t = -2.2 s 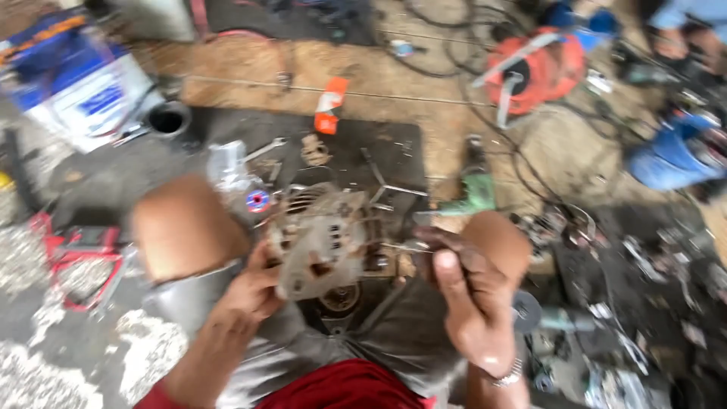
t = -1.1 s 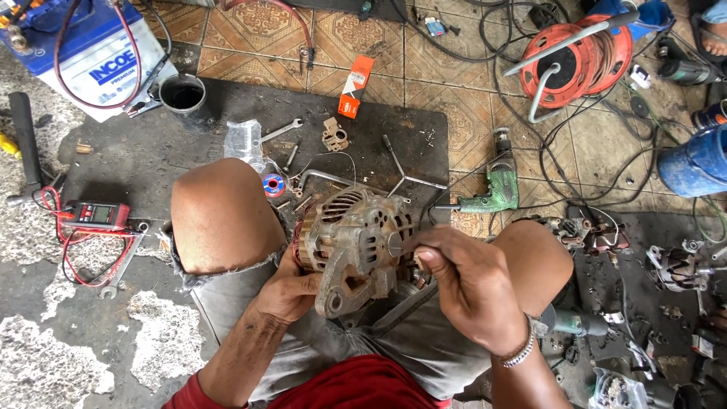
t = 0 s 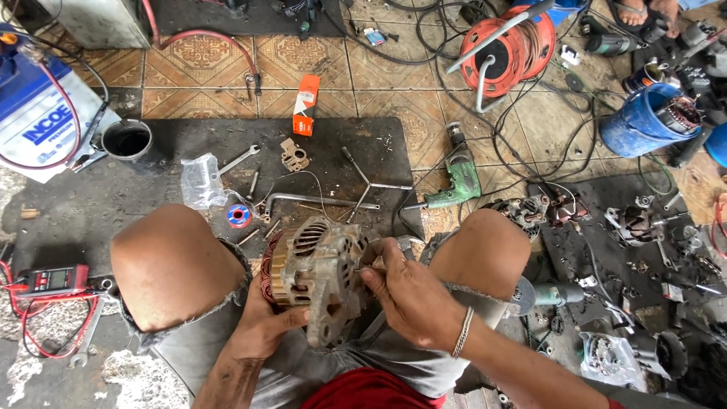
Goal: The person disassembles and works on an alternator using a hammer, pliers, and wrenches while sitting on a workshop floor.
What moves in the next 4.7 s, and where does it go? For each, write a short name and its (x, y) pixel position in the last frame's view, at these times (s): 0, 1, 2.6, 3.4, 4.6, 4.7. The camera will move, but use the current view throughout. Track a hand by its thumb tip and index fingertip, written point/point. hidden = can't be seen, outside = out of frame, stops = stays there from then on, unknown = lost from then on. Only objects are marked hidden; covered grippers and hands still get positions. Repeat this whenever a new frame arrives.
alternator rear housing with stator: (316, 276) (316, 282) (300, 269) (329, 268) (366, 280) (351, 290)
alternator front housing with rotor: (348, 335) (348, 335) (348, 335) (348, 335) (323, 294) (317, 295)
left hand: (314, 313)/(310, 254) (313, 321)/(307, 258) (301, 296)/(277, 257) (276, 267)/(304, 264) (305, 263)/(313, 276) (305, 261)/(311, 270)
right hand: (364, 274)/(367, 264) (376, 280)/(382, 294) (346, 262)/(368, 272) (377, 252)/(358, 256) (390, 276)/(379, 264) (369, 291)/(362, 276)

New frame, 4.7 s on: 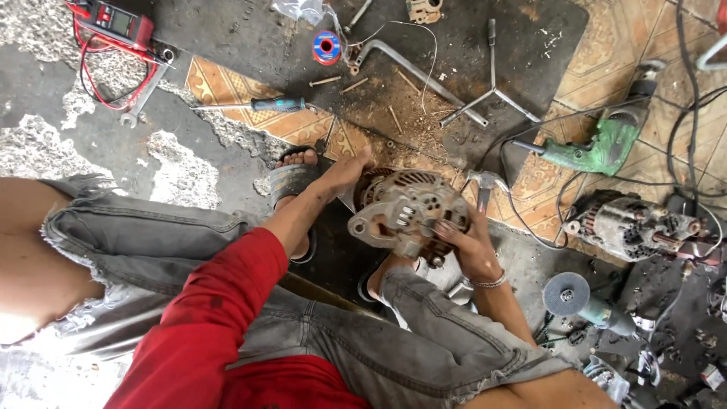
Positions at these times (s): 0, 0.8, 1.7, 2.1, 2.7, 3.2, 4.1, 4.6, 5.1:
alternator rear housing with stator: (411, 214) (390, 200) (389, 185) (390, 187) (392, 201) (392, 191) (401, 183) (404, 176) (401, 176)
alternator front housing with rotor: (366, 187) (405, 169) stops
left hand: (372, 146)/(371, 157) (384, 207)/(359, 186) (380, 190)/(360, 175) (381, 194)/(358, 170) (414, 165)/(395, 165) (380, 177)/(396, 158) (392, 148)/(386, 153) stops
right hand: (431, 227)/(431, 205) (401, 221)/(423, 183) (402, 201)/(420, 177) (401, 200)/(422, 185) (498, 259)/(492, 248) (438, 177)/(436, 199) (438, 173)/(423, 195) (436, 170)/(423, 187) (437, 165)/(424, 187)

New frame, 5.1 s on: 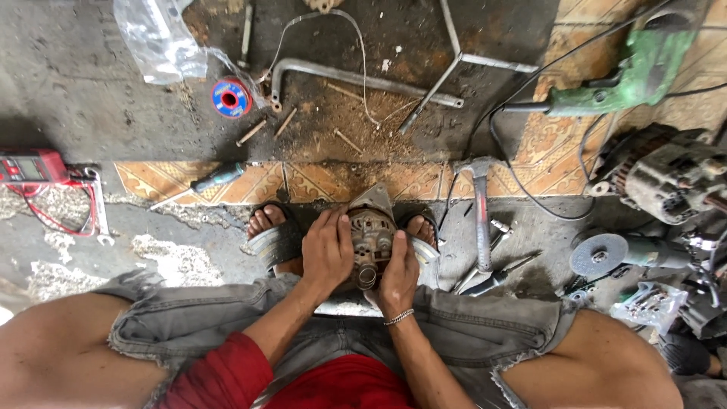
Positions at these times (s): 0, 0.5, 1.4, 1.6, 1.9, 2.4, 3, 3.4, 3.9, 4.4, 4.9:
alternator rear housing with stator: (368, 241) (366, 239) (368, 237) (367, 236) (369, 236) (367, 231) (373, 248) (371, 251) (360, 242) (367, 256) (357, 268)
alternator front housing with rotor: (375, 197) (375, 197) (375, 197) (375, 197) (375, 197) (375, 197) (375, 197) (375, 197) (372, 209) (369, 222) (366, 236)
claw hammer: (480, 208) (480, 208) (480, 208) (480, 208) (480, 208) (480, 208) (484, 182) (508, 190) (357, 284) (371, 372) (443, 363)
left hand: (343, 214)/(347, 204) (339, 214)/(342, 200) (339, 214)/(346, 202) (340, 213)/(347, 202) (341, 214)/(349, 202) (350, 219)/(350, 204) (339, 218)/(348, 226) (339, 219)/(346, 231) (348, 211)/(348, 226) (350, 228)/(344, 245) (337, 271)/(332, 229)
right hand: (400, 229)/(400, 229) (404, 222)/(397, 225) (406, 223)/(393, 230) (407, 224)/(395, 231) (407, 225)/(394, 232) (406, 222)/(401, 231) (472, 191)/(496, 183) (493, 204)/(521, 194) (341, 300)/(370, 290) (386, 395)/(387, 362) (449, 393)/(461, 360)

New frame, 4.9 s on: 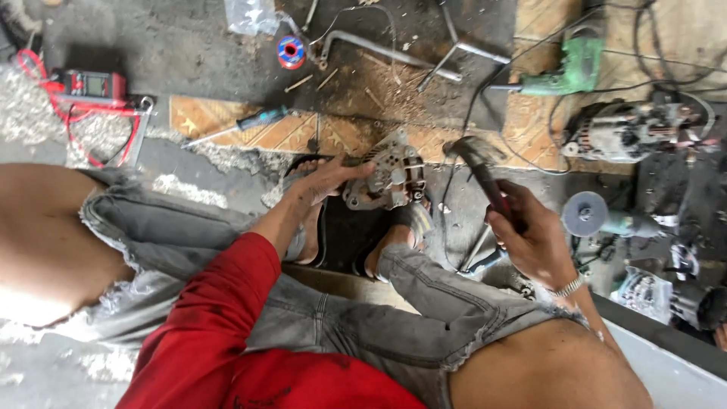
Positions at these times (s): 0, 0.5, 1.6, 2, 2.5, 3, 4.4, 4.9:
alternator rear housing with stator: (386, 176) (388, 170) (389, 172) (385, 171) (391, 176) (388, 173) (396, 157) (397, 156)
alternator front housing with rotor: (398, 137) (399, 131) (398, 133) (390, 134) (395, 136) (394, 137) (430, 141) (429, 137)
claw hammer: (486, 180) (456, 175) (496, 169) (448, 176) (445, 179) (469, 169) (481, 152) (482, 130)
left hand: (375, 153)/(360, 153) (376, 194)/(359, 174) (371, 192)/(360, 182) (367, 192)/(361, 181) (364, 195)/(356, 174) (366, 197)/(358, 192) (378, 154)/(386, 129) (380, 146)/(377, 128)
right hand: (494, 214)/(501, 183) (453, 211)/(459, 208) (480, 204)/(484, 209) (458, 201)/(467, 204) (450, 198)/(466, 207) (465, 207)/(465, 207) (475, 172)/(467, 187) (479, 158)/(469, 176)

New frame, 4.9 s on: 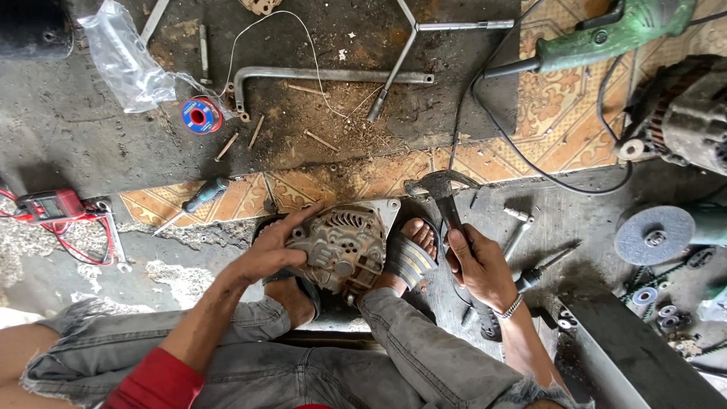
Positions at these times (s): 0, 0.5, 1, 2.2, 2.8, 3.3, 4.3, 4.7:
alternator rear housing with stator: (343, 250) (341, 247) (343, 243) (345, 238) (342, 231) (344, 234) (346, 243) (345, 241)
alternator front housing with rotor: (384, 211) (380, 203) (380, 197) (377, 194) (375, 188) (376, 192) stops
claw hammer: (448, 208) (442, 193) (439, 200) (448, 213) (455, 211) (438, 150) (419, 154) (417, 156)
left hand: (311, 261)/(320, 205) (307, 267)/(319, 209) (305, 248)/(321, 202) (306, 248)/(319, 204) (304, 241)/(317, 200) (307, 250)/(318, 201) (306, 265)/(317, 208) (309, 261)/(320, 208)
right hand: (455, 232)/(447, 251) (449, 215)/(441, 239) (443, 222)/(439, 247) (449, 233)/(439, 261) (454, 228)/(444, 259) (448, 165)/(459, 190) (437, 165)/(451, 186) (440, 173)/(452, 191)

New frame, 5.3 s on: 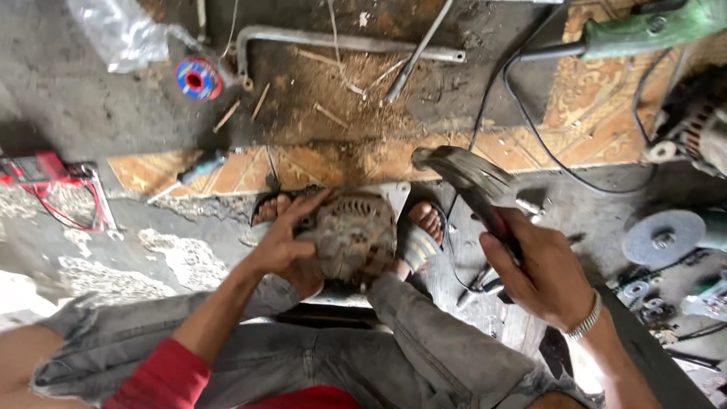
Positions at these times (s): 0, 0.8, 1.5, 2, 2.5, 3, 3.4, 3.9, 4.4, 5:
alternator rear housing with stator: (352, 235) (348, 255) (349, 258) (345, 264) (358, 249) (356, 250) (350, 258) (359, 249) (350, 264) (344, 269)
alternator front housing with rotor: (395, 194) (388, 216) (379, 240) (378, 248) (385, 228) (384, 235) (383, 240) hidden hidden (382, 271)
claw hammer: (479, 199) (419, 297) (461, 258) (438, 285) (423, 279) (422, 272) (426, 301) (433, 288) (481, 288) (443, 291)
left hand: (315, 257)/(325, 192) (296, 240)/(290, 204) (297, 236)/(276, 224) (294, 236)/(270, 224) (299, 226)/(276, 216) (299, 228)/(288, 225) (302, 252)/(281, 220) (307, 229)/(277, 215) (297, 243)/(271, 231) (314, 223)/(297, 218)
right hand: (483, 244)/(488, 238) (416, 334)/(431, 315) (494, 277)/(485, 280) (425, 298)/(438, 286) (424, 308)/(441, 295) (415, 311)/(438, 309) (420, 341)/(441, 333) (427, 315)/(449, 313) (443, 315)/(455, 311) (437, 333)/(452, 338)

